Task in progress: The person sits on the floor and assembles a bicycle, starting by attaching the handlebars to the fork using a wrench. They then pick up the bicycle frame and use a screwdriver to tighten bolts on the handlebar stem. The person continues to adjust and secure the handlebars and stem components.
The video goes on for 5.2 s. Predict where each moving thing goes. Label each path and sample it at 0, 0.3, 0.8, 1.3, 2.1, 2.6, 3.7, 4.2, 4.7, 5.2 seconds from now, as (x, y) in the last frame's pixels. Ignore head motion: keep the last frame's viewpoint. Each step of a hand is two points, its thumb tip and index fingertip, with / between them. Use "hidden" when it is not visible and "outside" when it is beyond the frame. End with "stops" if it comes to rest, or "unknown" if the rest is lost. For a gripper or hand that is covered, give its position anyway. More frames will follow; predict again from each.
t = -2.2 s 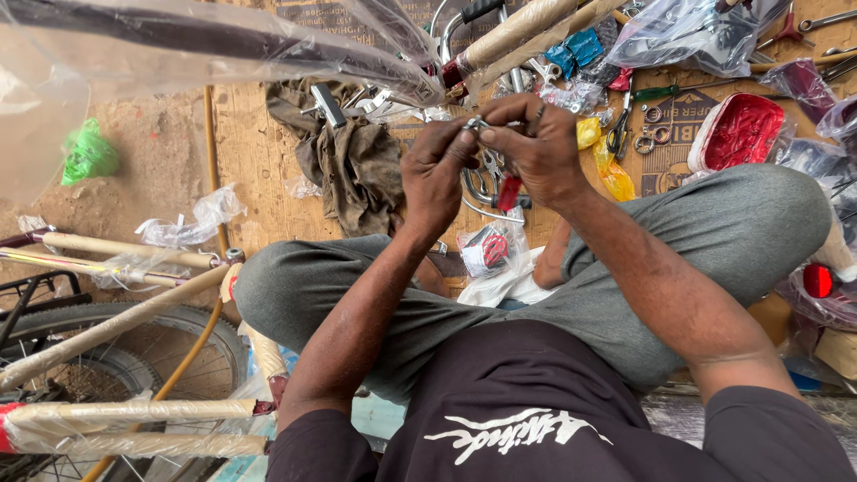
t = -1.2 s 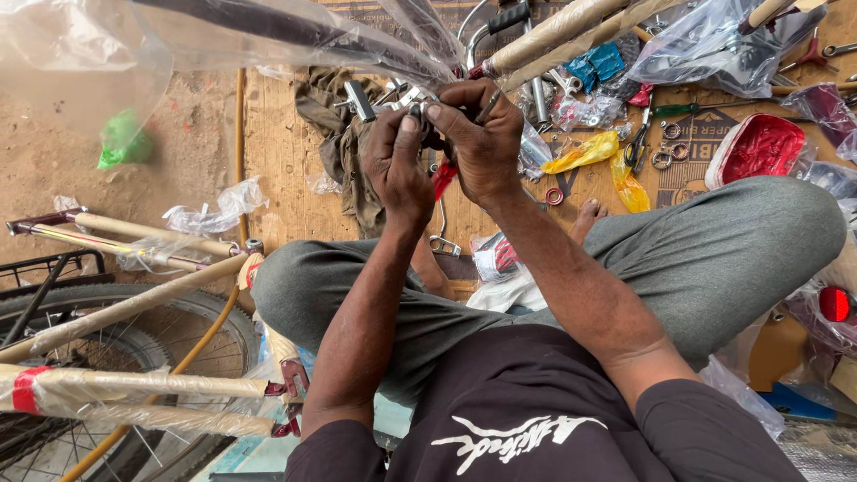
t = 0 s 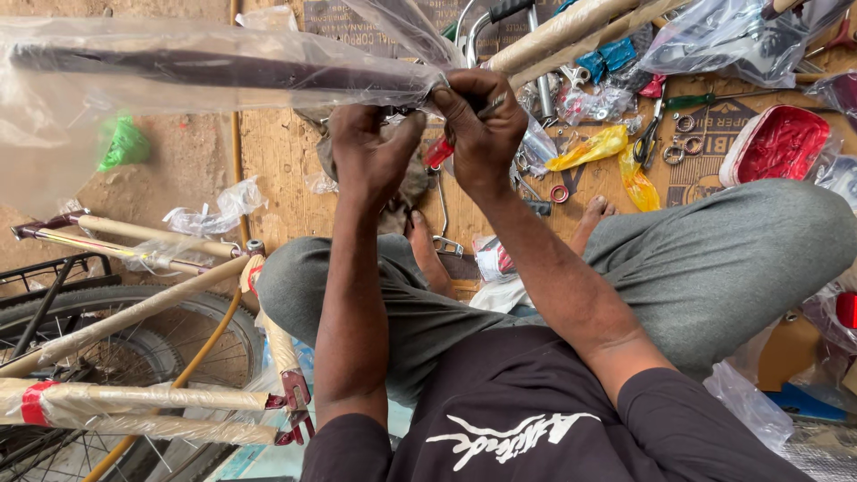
plastic-wrapped maroon bicycle fork: (268, 74) (264, 79) (268, 67) (268, 62) (299, 59) (332, 53) (279, 54) (274, 58) (267, 62) (261, 62)
red-handled screwdriver: (443, 147) (443, 153) (450, 158) (478, 157) hidden hidden hidden (432, 213) (459, 177) (465, 166)
small metal clamp with bolt: (434, 88) (431, 89) (434, 86) (440, 110) (438, 107) (453, 115) (439, 100) stops
left hand: (419, 109)/(415, 84) (431, 103)/(417, 74) (437, 105)/(423, 79) (410, 100)/(389, 58) (419, 96)/(393, 75) (432, 106)/(407, 85) (385, 106)/(398, 114) (401, 109)/(414, 109) (437, 106)/(426, 68) (441, 109)/(434, 57)
right hand: (441, 92)/(452, 86) (438, 92)/(448, 83) (442, 94)/(451, 85) (497, 82)/(504, 82) (445, 104)/(453, 109) (459, 117)/(473, 119) (438, 108)/(452, 109) (437, 116)/(420, 134) (449, 100)/(440, 94) (450, 99)/(445, 81)

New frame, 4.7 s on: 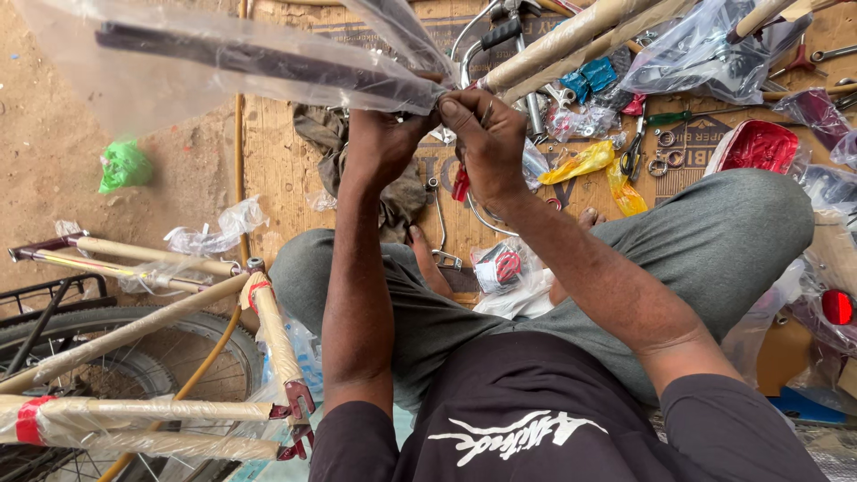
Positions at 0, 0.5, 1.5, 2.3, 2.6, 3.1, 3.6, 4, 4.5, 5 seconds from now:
plastic-wrapped maroon bicycle fork: (288, 67) (284, 67) (287, 71) (279, 96) (283, 99) (279, 109) (274, 106) (291, 97) (281, 94) (283, 99)
red-handled screwdriver: (462, 177) (467, 166) hidden hidden hidden hidden hidden hidden (445, 140) hidden
left hand: (441, 111)/(431, 76) (446, 112)/(439, 64) (443, 106)/(434, 88) (430, 112)/(434, 92) (431, 116)/(436, 94) (431, 119)/(436, 99) (425, 121)/(427, 106) (431, 107)/(431, 84) (431, 114)/(433, 80) (442, 108)/(437, 84)
right hand: (452, 105)/(444, 101) (452, 105)/(448, 88) (449, 114)/(455, 108) (441, 109)/(455, 101) (439, 109)/(459, 93) (435, 111)/(453, 104) (444, 107)/(456, 96) (438, 107)/(455, 92) (437, 111)/(452, 94) (445, 107)/(453, 107)

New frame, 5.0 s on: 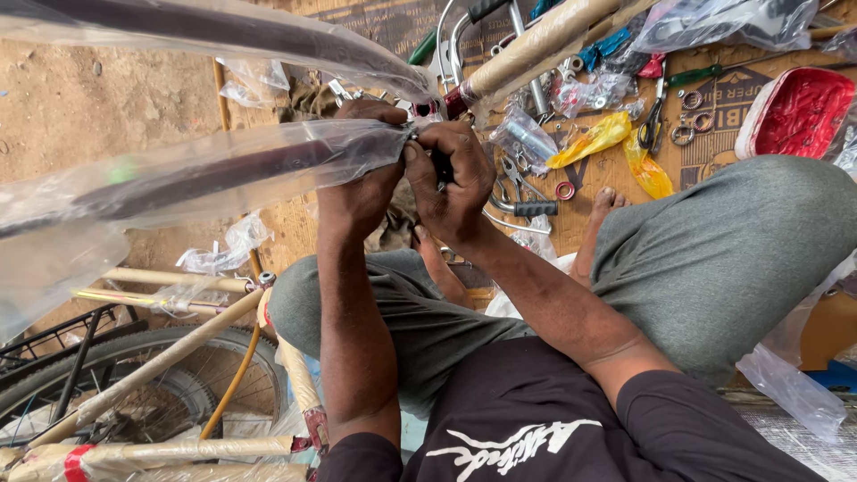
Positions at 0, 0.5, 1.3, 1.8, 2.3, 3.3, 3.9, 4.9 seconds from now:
plastic-wrapped maroon bicycle fork: (228, 169) (220, 136) (220, 127) (219, 121) (215, 118) (226, 117) (228, 112) (232, 111)
right hand: (413, 147)/(423, 143) (420, 128)/(426, 136) (413, 132)/(418, 139) (424, 125)/(423, 138) (420, 135)/(428, 142) stops

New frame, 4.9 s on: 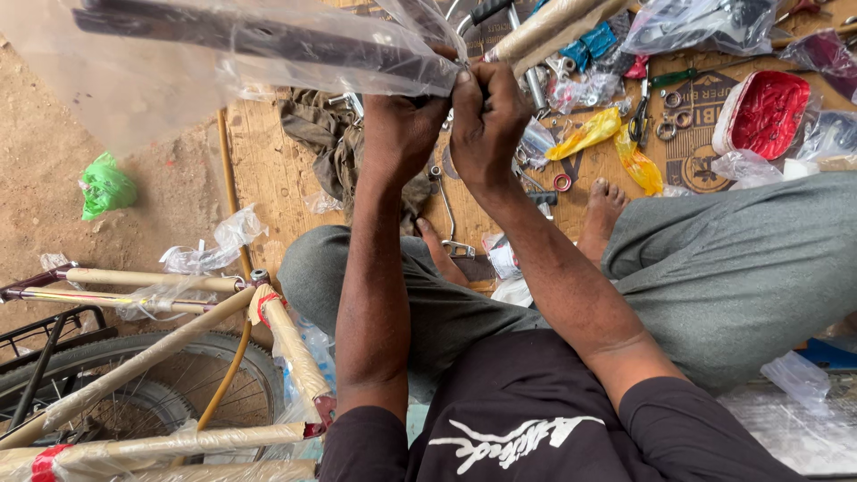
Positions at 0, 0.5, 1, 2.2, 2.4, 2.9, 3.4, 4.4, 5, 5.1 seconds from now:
plastic-wrapped maroon bicycle fork: (288, 42) (293, 35) (289, 33) (287, 70) (287, 76) (286, 76) (288, 72) stops
red-handled screwdriver: hidden hidden (432, 189) (528, 187) (527, 188) (529, 184) (526, 189) (534, 189) (524, 192) (515, 203)
left hand: (457, 82)/(453, 60) (426, 91)/(435, 56) (443, 113)/(430, 52) (469, 79)/(458, 62) (474, 78)/(454, 59) (461, 79)/(454, 58) (465, 72)/(456, 55) (477, 77)/(462, 62) (465, 83)/(453, 56) (456, 89)/(447, 59)
right hand: (465, 75)/(465, 88) (432, 105)/(438, 106) (437, 95)/(431, 118) (529, 244)/(560, 210) (536, 247)/(563, 216) (549, 243)/(558, 210) (564, 232)/(539, 228) (564, 230)/(563, 200) (554, 242)/(540, 211) (534, 258)/(540, 214)

